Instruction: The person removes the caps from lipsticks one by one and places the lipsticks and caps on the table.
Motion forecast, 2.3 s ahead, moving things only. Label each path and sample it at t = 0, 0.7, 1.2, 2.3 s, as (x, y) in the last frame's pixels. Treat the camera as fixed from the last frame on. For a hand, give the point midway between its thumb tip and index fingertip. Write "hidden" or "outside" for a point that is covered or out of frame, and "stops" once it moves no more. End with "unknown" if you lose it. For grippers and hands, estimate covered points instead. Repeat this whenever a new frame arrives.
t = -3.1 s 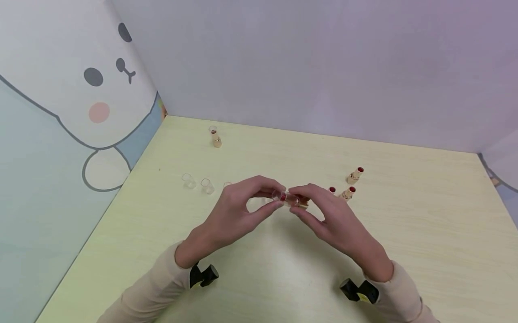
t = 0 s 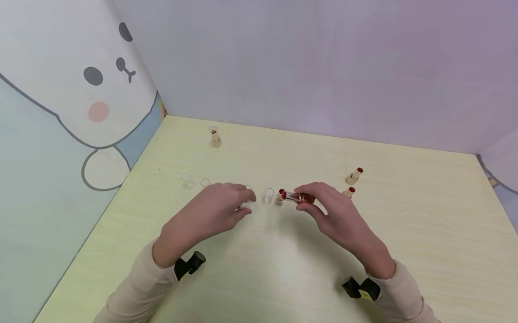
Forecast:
clear plastic lipstick cap: (245, 205) (245, 222) stops
left hand: (250, 211) (238, 223) (241, 222) unknown

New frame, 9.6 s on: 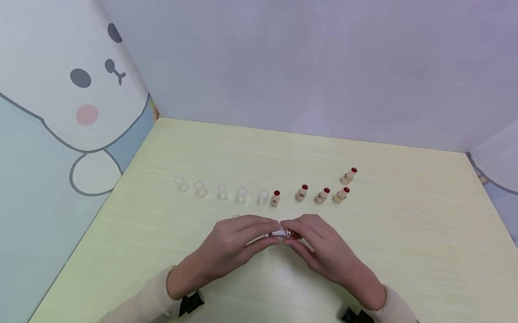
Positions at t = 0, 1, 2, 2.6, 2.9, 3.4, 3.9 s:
red lipstick in gold tube: (285, 233) (290, 228) (299, 219) (298, 218) (298, 219) (300, 219) hidden
clear plastic lipstick cap: (270, 234) (265, 223) (235, 204) hidden hidden hidden hidden
left hand: (279, 240) (268, 229) (233, 210) (218, 218) stops
right hand: (282, 238) (289, 232) (297, 225) stops

